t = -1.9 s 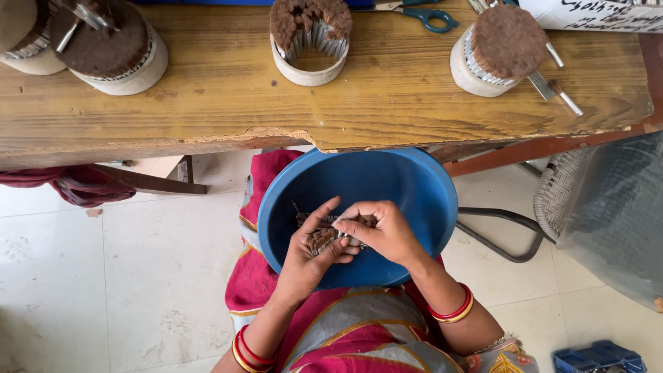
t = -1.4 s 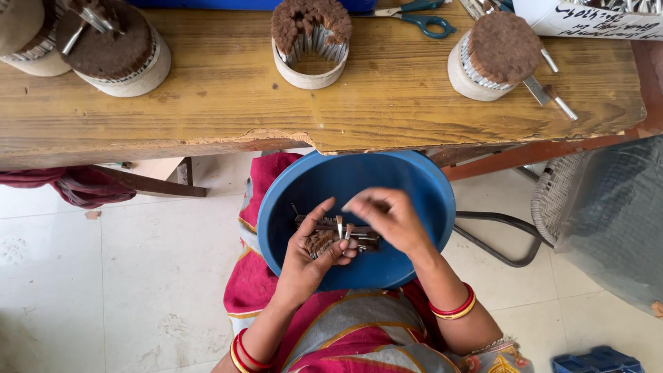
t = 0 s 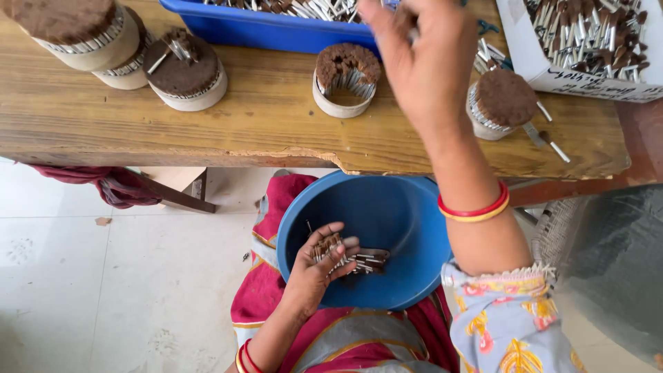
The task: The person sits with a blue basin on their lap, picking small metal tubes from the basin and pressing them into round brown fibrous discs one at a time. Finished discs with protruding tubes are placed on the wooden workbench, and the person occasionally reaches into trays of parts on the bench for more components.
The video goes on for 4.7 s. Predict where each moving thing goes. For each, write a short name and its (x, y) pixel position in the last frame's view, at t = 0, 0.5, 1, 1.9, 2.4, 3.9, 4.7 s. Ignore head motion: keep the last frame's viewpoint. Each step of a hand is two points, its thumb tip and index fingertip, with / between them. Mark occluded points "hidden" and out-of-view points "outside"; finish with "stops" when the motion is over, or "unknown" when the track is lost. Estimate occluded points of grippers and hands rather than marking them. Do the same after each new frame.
bunch of metal-tubed brown brush heads: (327, 252) (332, 251) (336, 250) (328, 247) (299, 246) (329, 240) (325, 249)
left hand: (340, 251)/(341, 232) (345, 254)/(334, 210) (357, 258)/(346, 212) (341, 248)/(338, 222) (306, 245)/(302, 214) (343, 242)/(331, 213) (335, 247)/(323, 208)
right hand: (368, 38)/(381, 21) (361, 233)/(357, 233) (357, 238)/(351, 237) (367, 223)/(365, 217) (363, 159)/(362, 143) (374, 219)/(373, 227) (374, 140)/(369, 139)

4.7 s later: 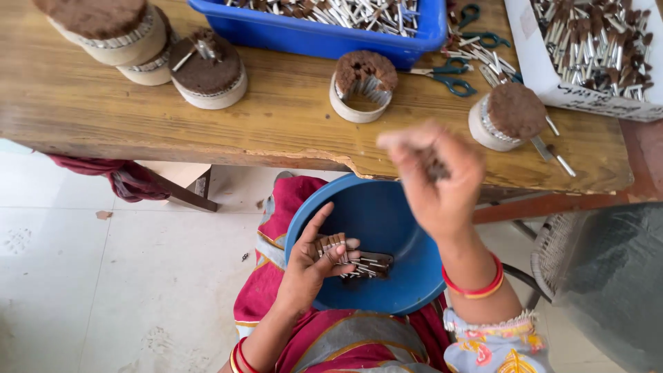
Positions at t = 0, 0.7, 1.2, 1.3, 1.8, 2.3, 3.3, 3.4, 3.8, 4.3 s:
bunch of metal-tubed brown brush heads: (331, 249) (346, 248) (353, 246) (356, 248) (361, 243) hidden hidden hidden hidden hidden
bunch of metal-tubed brown brush heads: (347, 77) (347, 77) (347, 77) (347, 77) (347, 77) (347, 77) (375, 253) (369, 275) (359, 254) (359, 256)
left hand: (342, 248)/(332, 209) (356, 254)/(346, 206) (362, 255)/(354, 211) (361, 253)/(352, 210) (350, 249)/(341, 201) (314, 119)/(318, 90) (389, 273)/(387, 214) (376, 266)/(375, 230) (382, 266)/(350, 205) (376, 272)/(350, 209)
right hand: (397, 141)/(392, 140) (368, 228)/(365, 234) (373, 238)/(364, 235) (372, 237)/(367, 232) (348, 230)/(347, 227) (364, 33)/(382, 52) (370, 280)/(362, 240) (367, 303)/(354, 256) (398, 277)/(363, 248) (386, 282)/(378, 292)

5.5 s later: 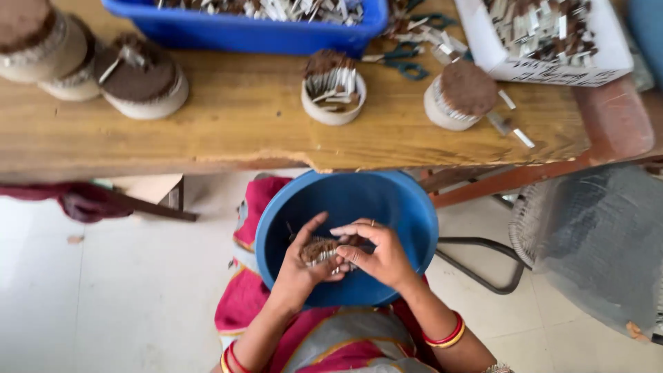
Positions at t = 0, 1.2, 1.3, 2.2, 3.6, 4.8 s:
teal-handled scissors: (394, 59) (394, 59) (394, 59) (394, 59) (400, 63) (364, 248)
bunch of metal-tubed brown brush heads: (321, 252) (315, 251) (314, 248) (316, 248) (307, 250) (303, 253)
left hand: (339, 261)/(325, 217) (338, 256)/(329, 217) (337, 255)/(328, 218) (336, 252)/(328, 214) (323, 251)/(321, 225) (327, 258)/(329, 221)
right hand: (342, 249)/(339, 235) (345, 230)/(344, 232) (348, 230)/(346, 232) (345, 232)/(347, 240) (417, 69)/(405, 63) (387, 271)/(367, 238)

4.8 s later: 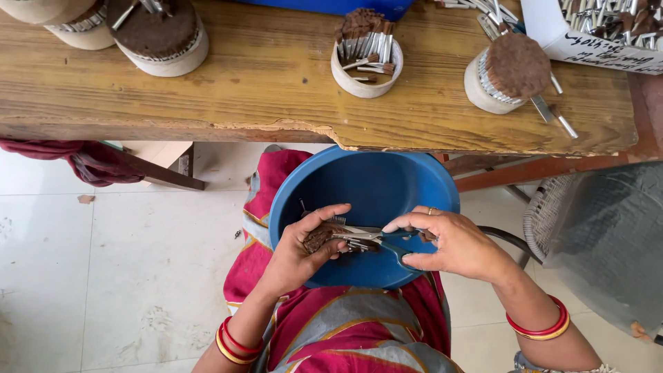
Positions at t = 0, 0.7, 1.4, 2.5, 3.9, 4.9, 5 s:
teal-handled scissors: (383, 238) (382, 241) (372, 246) (372, 246) (365, 251) (379, 251) (379, 247)
left hand: (344, 246)/(349, 208) (346, 249)/(352, 208) (350, 247)/(345, 204) (347, 241)/(343, 209) (329, 230)/(336, 211) (343, 251)/(340, 202) (348, 250)/(343, 203)
right hand: (406, 265)/(386, 228) (407, 267)/(384, 232) (375, 217)/(369, 219) (366, 214)/(356, 221) (375, 260)/(364, 235) (395, 268)/(376, 242) (382, 249)/(374, 235)

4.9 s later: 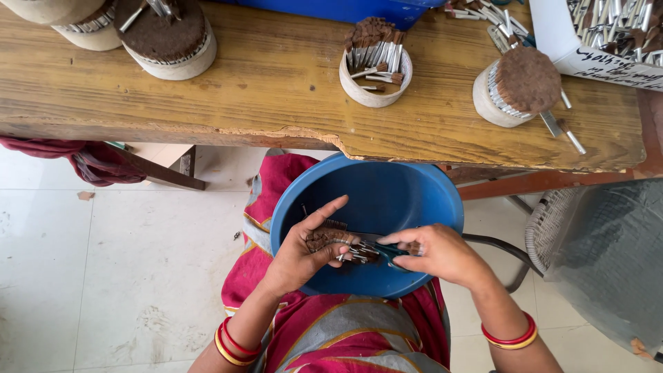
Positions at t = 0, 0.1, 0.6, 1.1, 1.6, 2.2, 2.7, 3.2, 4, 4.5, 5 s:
teal-handled scissors: (381, 249) (381, 244) (370, 250) (370, 250) (370, 250) (370, 250) (370, 250) (370, 250) (370, 250) (368, 241) (386, 229)
bunch of metal-tubed brown brush heads: (326, 239) (332, 239) (337, 238) (331, 241) (328, 234) (328, 240) (318, 250) (321, 220) (337, 233) (333, 226) (319, 225)
left hand: (346, 249)/(344, 198) (351, 248)/(347, 199) (355, 246)/(349, 197) (354, 249)/(349, 198) (346, 238)/(351, 230) (341, 230)/(352, 232) (324, 218)/(335, 211) (319, 210)/(331, 197) (356, 241)/(349, 195) (345, 227)/(349, 204) (334, 230)/(338, 198)
right hand: (398, 266)/(379, 239) (385, 247)/(377, 232) (394, 203)/(391, 218) (385, 202)/(380, 217) (355, 227)/(351, 220) (396, 187)/(393, 202) (327, 181)/(331, 178) (277, 271)/(242, 245) (370, 211)/(366, 215) (368, 237)/(368, 219) (404, 258)/(397, 224)

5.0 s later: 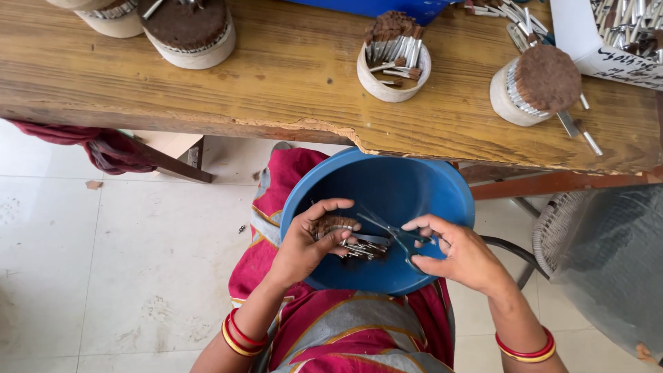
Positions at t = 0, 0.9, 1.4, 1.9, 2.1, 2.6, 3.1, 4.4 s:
teal-handled scissors: (397, 234) (396, 242) (389, 249) stops
bunch of metal-tubed brown brush heads: (330, 228) (336, 237) (348, 237) (351, 236) (348, 240) (345, 244) (346, 235) (349, 237)
left hand: (346, 234)/(350, 202) (356, 247)/(363, 197) (364, 244)/(360, 199) (368, 247)/(363, 199) (367, 248)/(363, 200) (370, 253)/(364, 201) (361, 237)/(356, 206) (360, 241)/(358, 210)
right hand: (415, 264)/(408, 230) (420, 270)/(401, 235) (391, 245)/(386, 236) (410, 205)/(400, 217) (397, 212)/(395, 224) (388, 211)/(382, 221) (370, 224)/(362, 227) (372, 219)/(361, 219)

